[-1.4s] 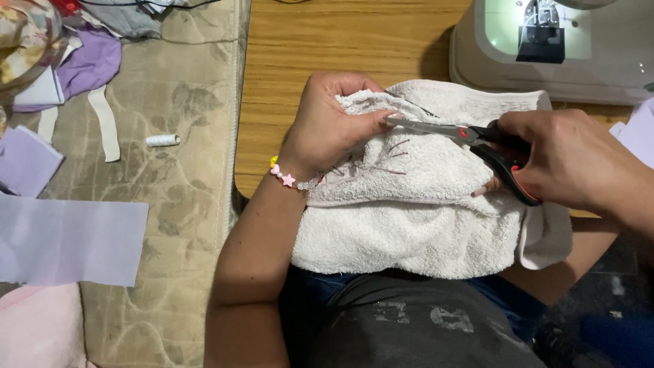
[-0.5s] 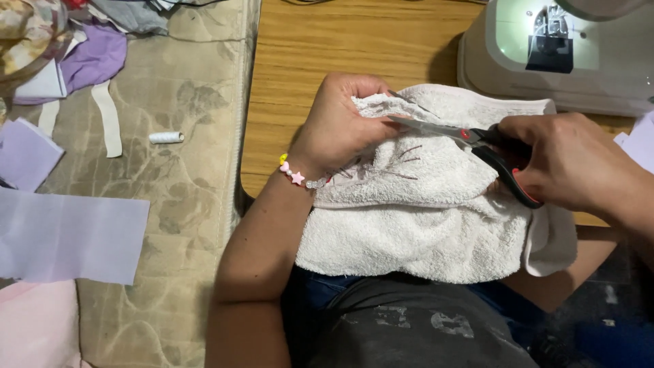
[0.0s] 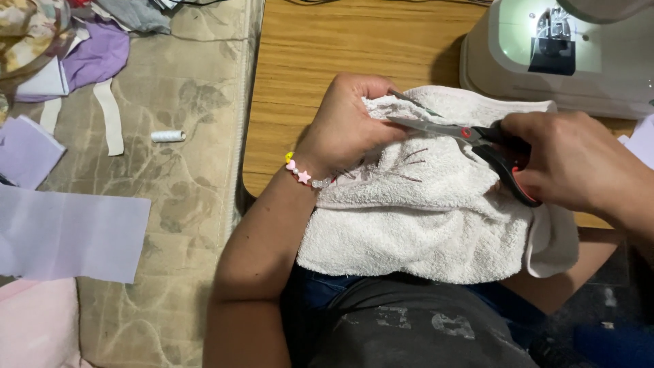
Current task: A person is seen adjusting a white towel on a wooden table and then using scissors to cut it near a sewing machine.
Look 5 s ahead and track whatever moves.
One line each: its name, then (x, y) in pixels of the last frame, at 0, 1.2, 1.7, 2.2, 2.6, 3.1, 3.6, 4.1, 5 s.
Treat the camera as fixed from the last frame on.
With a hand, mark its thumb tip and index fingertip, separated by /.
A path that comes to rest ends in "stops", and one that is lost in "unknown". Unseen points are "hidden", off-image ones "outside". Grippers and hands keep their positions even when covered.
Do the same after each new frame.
white embroidered towel: (431, 191) (432, 192) (443, 199) (444, 196) (445, 197) (446, 196) (447, 198) (446, 198) (444, 203)
black and red scissors: (470, 134) (480, 130) (493, 138) (491, 138) (485, 135) (483, 137) (475, 133) (474, 133) (460, 130)
left hand: (425, 131)/(417, 119) (389, 119)/(388, 107) (387, 107)/(388, 90) (419, 121)/(414, 102) (419, 121)/(413, 99) (420, 119)/(409, 98) (435, 130)/(421, 121) (428, 133)/(424, 117) (419, 131)/(417, 119)
right hand: (532, 174)/(518, 155) (535, 167)/(536, 153) (506, 184)/(529, 159) (510, 182)/(531, 163) (520, 177)/(537, 163) (497, 183)/(543, 167) (484, 184)/(527, 155) (497, 177)/(515, 147) (470, 185)/(512, 140)

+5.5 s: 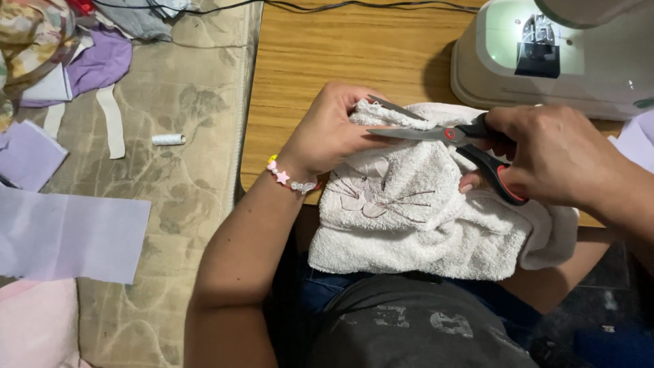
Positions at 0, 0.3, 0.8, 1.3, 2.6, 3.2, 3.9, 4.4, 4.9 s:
black and red scissors: (455, 135) (448, 133) (450, 131) (450, 135) (446, 131) (444, 131) (444, 132) (452, 129) (443, 124)
left hand: (410, 144)/(412, 124) (409, 130)/(408, 124) (400, 130)/(403, 118) (408, 134)/(407, 122) (404, 142)/(407, 124) (401, 147)/(403, 121) (394, 141)/(399, 120) (396, 135)/(401, 108) (394, 126)/(396, 109)
right hand: (469, 184)/(505, 151) (460, 190)/(490, 134) (485, 183)/(504, 146) (464, 192)/(494, 145) (491, 180)/(496, 147) (456, 192)/(489, 146) (454, 204)/(472, 153) (459, 197)/(488, 164) (448, 191)/(476, 158)

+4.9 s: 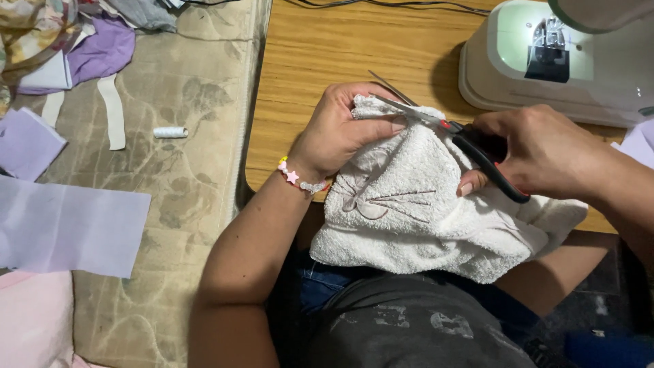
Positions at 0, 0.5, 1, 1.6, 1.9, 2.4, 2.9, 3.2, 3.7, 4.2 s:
white embroidered towel: (434, 202) (433, 200) (433, 198) (432, 197) (429, 192) (408, 180) (404, 174) (397, 158) (379, 112) (400, 132)
black and red scissors: (451, 127) (438, 120) (435, 114) (434, 118) (460, 92) (431, 68) (447, 17) (419, 1) (450, 53) (480, 98)
left hand: (404, 127)/(407, 110) (402, 125)/(408, 107) (403, 121)/(405, 104) (395, 116)/(396, 97) (385, 97)/(382, 86) (366, 75)/(337, 32) (359, 89)/(371, 88) (383, 93)/(374, 89) (314, 7)/(299, 4) (329, 51)/(310, 60)
right hand: (453, 193)/(482, 161) (443, 191)/(473, 152) (439, 183)/(459, 145) (439, 180)/(455, 149) (449, 158)/(464, 150) (425, 125)/(431, 108) (418, 98)/(422, 76) (415, 34)/(420, 16) (472, 114)/(501, 86) (502, 125)/(518, 122)

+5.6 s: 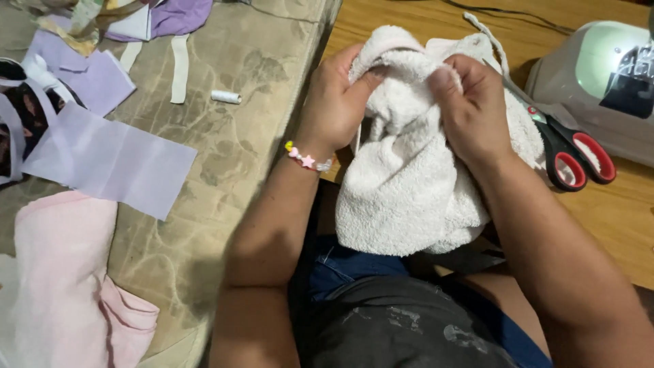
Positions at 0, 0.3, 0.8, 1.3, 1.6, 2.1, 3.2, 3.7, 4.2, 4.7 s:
white embroidered towel: (417, 151) (418, 153) (420, 149) (419, 151) (418, 147) (420, 150) (420, 151) (419, 152) (430, 155) (430, 157)
left hand: (385, 71)/(392, 58) (396, 69)/(395, 65) (379, 120)/(403, 82) (387, 129)/(395, 90) (380, 118)/(392, 83) (394, 117)/(395, 76) (402, 121)/(396, 112) (405, 123)/(398, 90) (416, 124)/(409, 90) (415, 133)/(432, 97)
right hand: (434, 76)/(433, 90) (412, 109)/(416, 90) (440, 74)/(444, 72) (440, 76)/(440, 72) (406, 97)/(427, 66) (394, 117)/(402, 102) (404, 106)/(408, 94) (407, 110)/(399, 97) (405, 104)/(410, 101) (405, 103)/(399, 93)

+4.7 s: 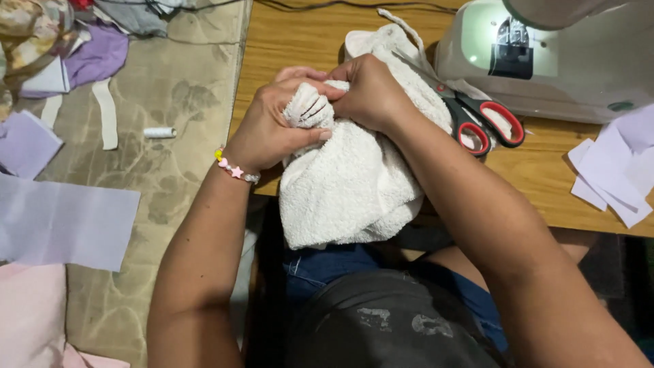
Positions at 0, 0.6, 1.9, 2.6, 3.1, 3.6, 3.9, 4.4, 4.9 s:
white embroidered towel: (358, 151) (371, 148) (368, 146) (370, 148) stops
black and red scissors: (445, 91) (456, 98) (467, 187) (441, 175) (443, 176) (454, 173) (453, 166) (450, 180) (450, 177)
left hand: (334, 133)/(339, 96) (328, 125)/(318, 97) (330, 129)/(322, 105) (337, 135)/(324, 112) (339, 135)/(326, 112) (349, 140)/(337, 125) (345, 141)/(331, 110) (344, 140)/(328, 110) (346, 141)/(335, 117)
right hand: (326, 106)/(318, 97) (479, 131)/(484, 117) (505, 248)/(484, 220) (483, 215)/(478, 217) (484, 217)/(483, 220) (497, 216)/(506, 218) (490, 223)/(488, 219) (493, 224)/(494, 225) (493, 221)/(496, 220)

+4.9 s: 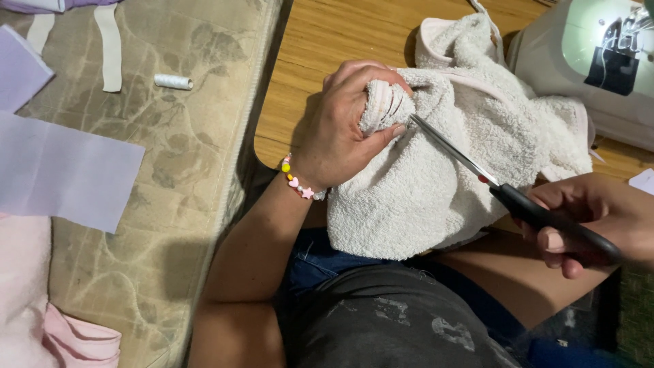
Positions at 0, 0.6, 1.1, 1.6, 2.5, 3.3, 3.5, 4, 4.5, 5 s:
black and red scissors: (490, 184) (490, 183) (490, 189) (486, 189) (484, 190) (481, 192) (481, 190) (483, 192) (487, 190) (515, 87)
left hand: (406, 131)/(402, 101) (404, 129)/(402, 98) (402, 126)/(398, 94) (405, 128)/(398, 102) (406, 131)/(403, 104) (398, 125)/(392, 94) (398, 127)/(396, 94) (403, 129)/(399, 93) (410, 133)/(394, 117) (393, 115)/(387, 69)
right hand: (535, 240)/(535, 238) (529, 243)/(541, 233) (530, 244)/(526, 243) (524, 243)/(519, 240) (520, 244)/(530, 246) (518, 245)/(514, 250) (519, 244)/(516, 248) (519, 245)/(518, 249) (524, 243)/(536, 250) (509, 163)/(498, 160)

